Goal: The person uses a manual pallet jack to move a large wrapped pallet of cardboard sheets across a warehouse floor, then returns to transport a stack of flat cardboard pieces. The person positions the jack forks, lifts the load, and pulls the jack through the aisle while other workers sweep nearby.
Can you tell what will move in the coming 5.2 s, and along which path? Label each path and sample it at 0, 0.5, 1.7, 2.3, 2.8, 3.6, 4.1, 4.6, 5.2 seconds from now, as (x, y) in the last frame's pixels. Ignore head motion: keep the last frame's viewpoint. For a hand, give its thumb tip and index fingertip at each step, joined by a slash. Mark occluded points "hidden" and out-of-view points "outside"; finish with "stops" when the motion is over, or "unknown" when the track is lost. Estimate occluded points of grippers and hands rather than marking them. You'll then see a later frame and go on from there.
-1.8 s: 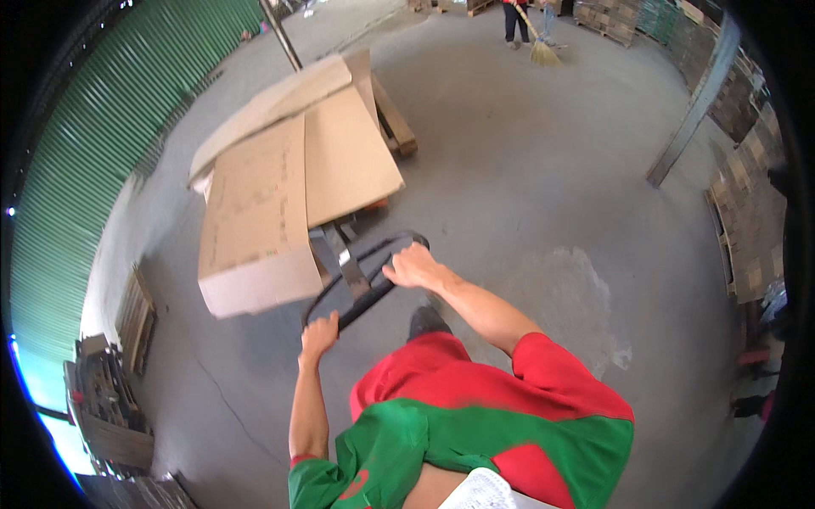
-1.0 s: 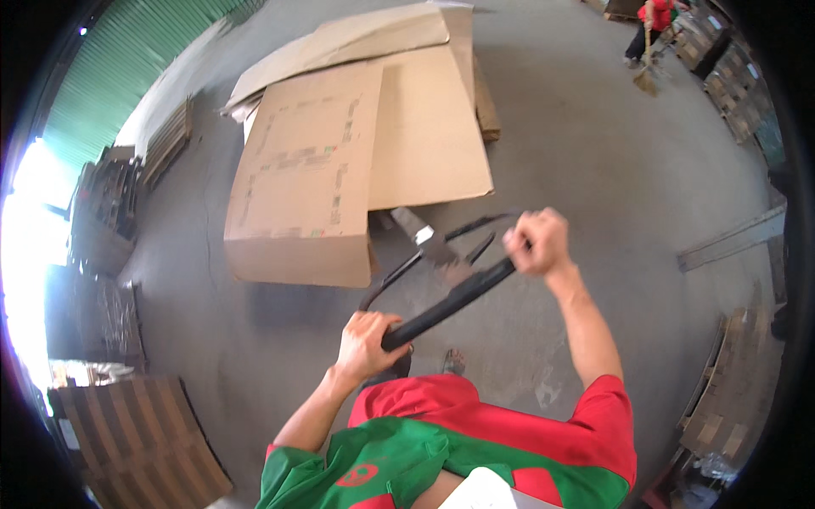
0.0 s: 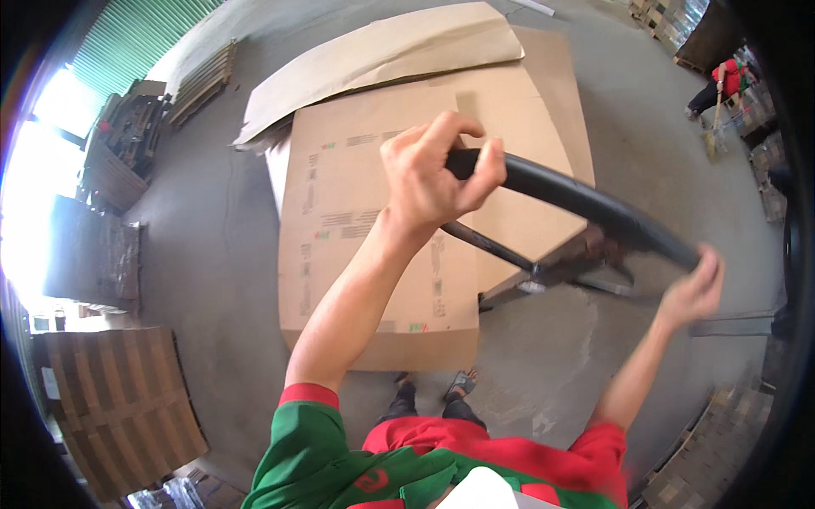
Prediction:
manual pallet jack with black handle: (535, 282) (511, 271) (522, 297) (520, 297) (528, 319) (534, 335) (510, 335) (497, 328) (499, 335)
pallet stacked with flat cardboard sheets: (420, 185) (394, 156) (417, 268) (402, 269) (449, 294) (487, 315) (420, 306) (354, 281) (356, 304)
left hand: (500, 142)/(479, 141) (513, 125)/(506, 119) (456, 107)/(452, 114) (451, 115)/(451, 119) (417, 146)/(419, 149) (397, 171)/(399, 172) (393, 156)/(399, 157) (442, 143)/(436, 153) (424, 147)/(420, 153)
right hand: (708, 259)/(698, 250) (707, 319)/(708, 299) (692, 250)/(696, 234) (697, 242)/(702, 227) (673, 242)/(681, 231) (674, 254)/(688, 243) (670, 283)/(686, 263) (683, 304)/(698, 285) (676, 307)/(693, 287)

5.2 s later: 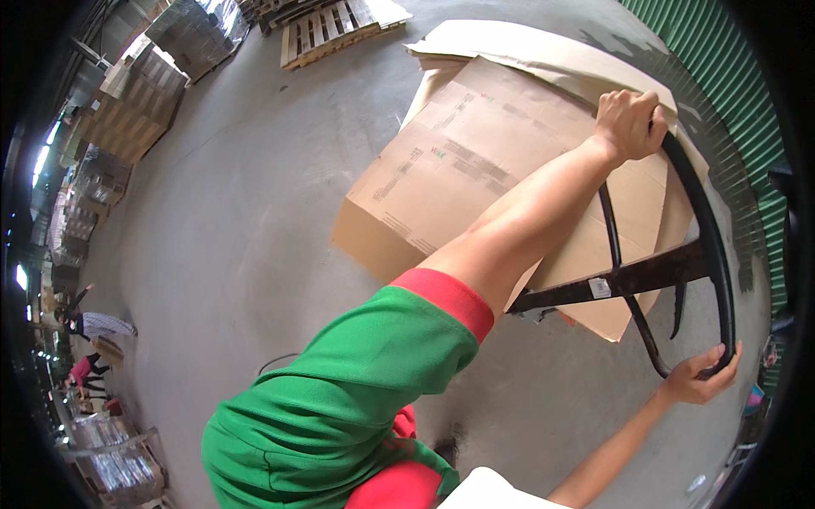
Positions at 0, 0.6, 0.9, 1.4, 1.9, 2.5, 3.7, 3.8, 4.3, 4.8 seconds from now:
manual pallet jack with black handle: (599, 288) (598, 281) (600, 292) (625, 352) (618, 359) (615, 363) (592, 429) (587, 446) (583, 458) (581, 449)
pallet stacked with flat cardboard sheets: (516, 172) (500, 144) (498, 156) (573, 256) (555, 260) (526, 255) (440, 344) (463, 370) (472, 403) (425, 390)
left hand: (656, 116)/(647, 120) (674, 134)/(660, 137) (680, 143)/(667, 149) (683, 160)/(666, 168) (703, 160)/(684, 163) (703, 163)/(685, 167) (670, 320)/(659, 313) (659, 339)/(656, 326) (660, 381)/(651, 366) (625, 427)/(626, 375)
right hand: (727, 345)/(740, 341) (725, 361)/(735, 361) (728, 357)/(737, 362) (733, 372)/(746, 372) (737, 398)/(751, 400) (737, 408)/(748, 411) (721, 437)/(734, 432) (717, 443)/(731, 439) (716, 453)/(728, 452) (719, 428)/(736, 427)

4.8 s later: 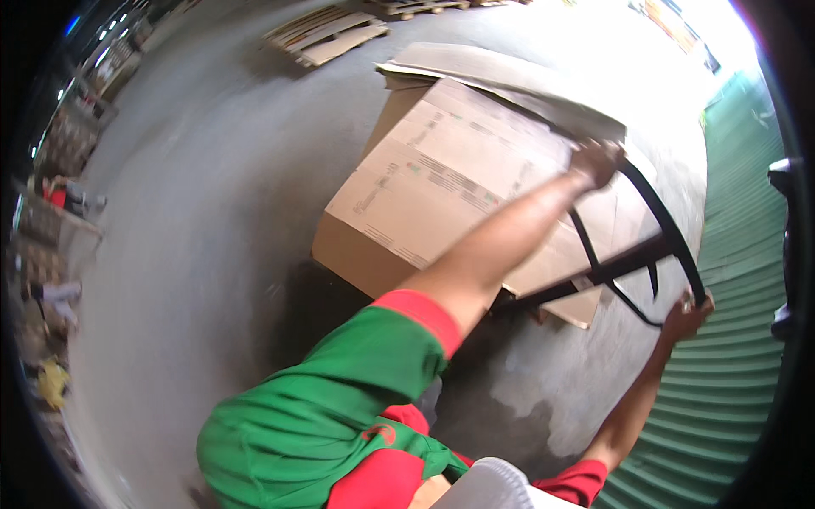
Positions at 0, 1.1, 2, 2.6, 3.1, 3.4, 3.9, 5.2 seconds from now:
manual pallet jack with black handle: (582, 282) (316, 371) (202, 260) (135, 225) (112, 187) (106, 182) (90, 163) (72, 142)
pallet stacked with flat cardboard sheets: (484, 178) (283, 218) (217, 161) (152, 153) (130, 119) (126, 123) (105, 117) (90, 96)
left hand: (624, 153)/(617, 158) (206, 376)/(218, 366) (147, 314)/(150, 319) (30, 206)/(34, 198) (57, 156)/(63, 153) (56, 148)/(61, 144) unknown
right hand: (690, 295)/(705, 295) (320, 428)/(318, 432) (199, 288)/(195, 294) (132, 244)/(131, 250) (105, 203)/(108, 208) (100, 197)/(101, 201) (86, 174)/(87, 180) (70, 156)/(71, 158)

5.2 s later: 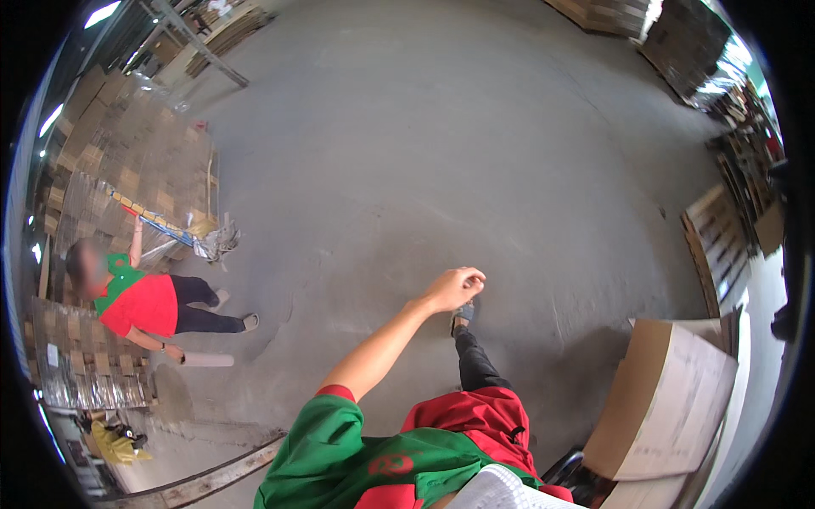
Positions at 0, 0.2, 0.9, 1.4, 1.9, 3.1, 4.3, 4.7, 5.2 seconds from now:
manual pallet jack with black handle: (576, 477) (570, 438) (584, 352) (612, 335) (643, 304) (696, 215) (563, 14) outside outside
pallet stacked with flat cardboard sheets: (675, 407) (674, 374) (702, 304) (719, 312) (737, 300) (756, 242) (731, 68) outside outside
left hand: (478, 284)/(477, 278) (433, 249)/(429, 245) (375, 223)/(375, 227) (416, 115)/(415, 120) (378, 176)/(374, 184) (452, 65)/(451, 74) outside outside outside
right hand: (521, 472)/(522, 471) (519, 434)/(520, 434) (504, 339)/(500, 348) (522, 304)/(513, 318) (573, 257)/(554, 279) (644, 157)/(631, 177) outside outside unknown

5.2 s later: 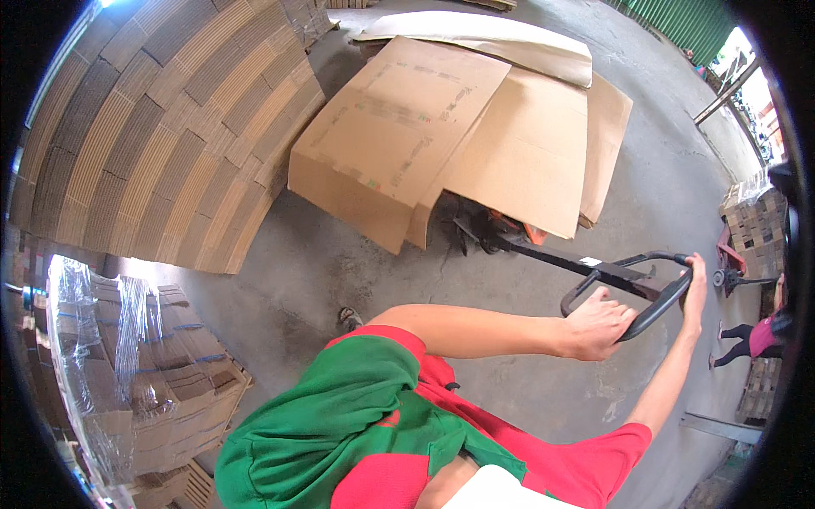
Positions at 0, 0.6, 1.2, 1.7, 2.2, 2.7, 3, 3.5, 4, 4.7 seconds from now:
manual pallet jack with black handle: (588, 265) (592, 296) (574, 352) (576, 360) (551, 343) (547, 385) (546, 386) (544, 385) (543, 387) (528, 439)
pallet stacked with flat cardboard sheets: (458, 127) (464, 182) (498, 217) (510, 276) (441, 356) (435, 390) (438, 392) (438, 388) (434, 389) (391, 340)
left hand: (612, 346)/(624, 324) (630, 286)/(654, 258) (659, 257)/(667, 253) (647, 229)/(661, 219) (594, 168)/(589, 150) (579, 222)/(568, 210) (575, 221)/(568, 209) (568, 216)/(562, 205) (561, 211)/(558, 208) (544, 320)/(556, 320)
right hand: (691, 267)/(691, 262) (707, 254)/(711, 251) (664, 436)/(667, 440) (666, 422)/(677, 423) (642, 394)/(649, 394) (615, 430)/(633, 427) (617, 431)/(635, 428) (614, 429)/(633, 423) (614, 432)/(636, 425) (613, 479)/(617, 485)

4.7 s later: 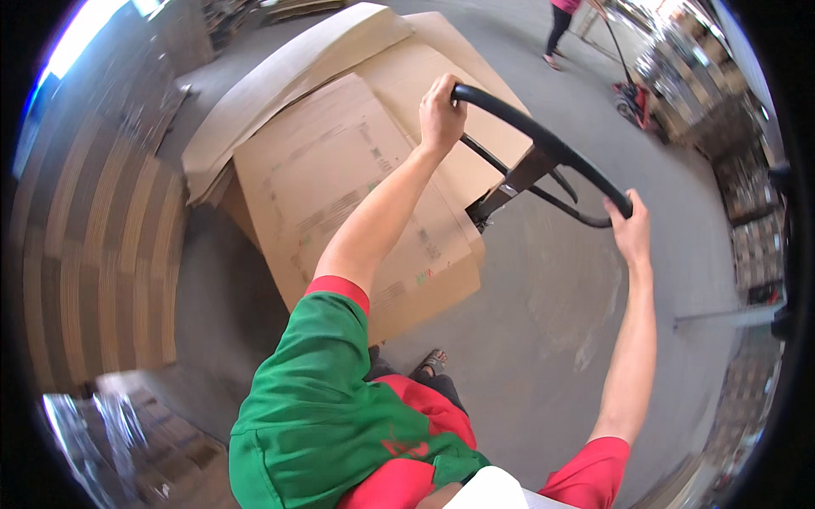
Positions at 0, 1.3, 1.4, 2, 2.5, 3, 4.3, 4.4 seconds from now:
manual pallet jack with black handle: (509, 190) (481, 336) (492, 348) (531, 341) (565, 405) (621, 438) (618, 421) (614, 420)
pallet stacked with flat cardboard sheets: (363, 159) (368, 240) (382, 256) (458, 272) (541, 381) (633, 429) (627, 330) (622, 323)
left hand: (456, 96)/(461, 87) (428, 386)/(427, 374) (446, 397)/(444, 386) (503, 401)/(501, 397) (524, 437)/(526, 436) (588, 434)/(598, 455) outside outside
right hand: (608, 198)/(618, 206) (516, 399)/(519, 392) (529, 401)/(532, 395) (561, 381)/(565, 375) (583, 433)/(590, 420) (636, 434)/(643, 428) (627, 341)/(637, 339) (625, 344)/(634, 343)

